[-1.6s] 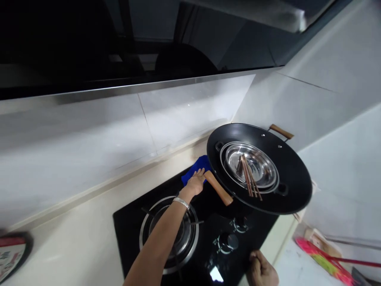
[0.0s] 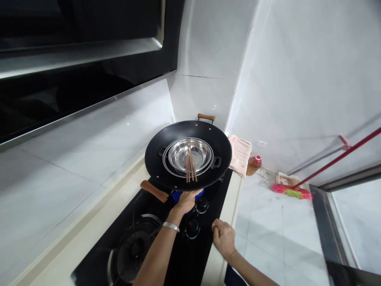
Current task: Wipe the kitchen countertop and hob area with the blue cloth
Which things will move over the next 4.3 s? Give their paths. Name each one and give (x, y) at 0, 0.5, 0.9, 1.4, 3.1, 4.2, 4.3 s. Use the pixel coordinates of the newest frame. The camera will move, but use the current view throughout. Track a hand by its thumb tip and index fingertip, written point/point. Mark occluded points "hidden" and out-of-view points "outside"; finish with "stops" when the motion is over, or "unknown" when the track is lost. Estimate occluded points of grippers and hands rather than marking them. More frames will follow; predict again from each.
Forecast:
blue cleaning cloth: (187, 195) (185, 197) (180, 207) (181, 226) outside outside outside
left hand: (192, 197)/(204, 188) (191, 196)/(203, 186) (178, 215)/(187, 200) (182, 239)/(186, 217) outside outside outside
right hand: (218, 227)/(213, 231) (218, 228)/(213, 231) (218, 228)/(213, 231) (218, 228)/(213, 231) (220, 227)/(217, 231) (222, 234)/(219, 233) (223, 235)/(219, 234)

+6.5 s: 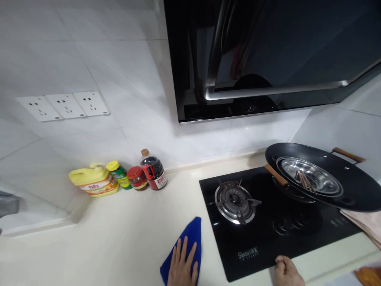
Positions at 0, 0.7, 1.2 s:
blue cleaning cloth: (183, 254) (131, 266) (149, 232)
left hand: (191, 261)/(196, 243) (135, 276)/(145, 257) (155, 239)/(161, 225)
right hand: (282, 262)/(276, 260) (286, 265)/(283, 263) (287, 263)/(285, 264)

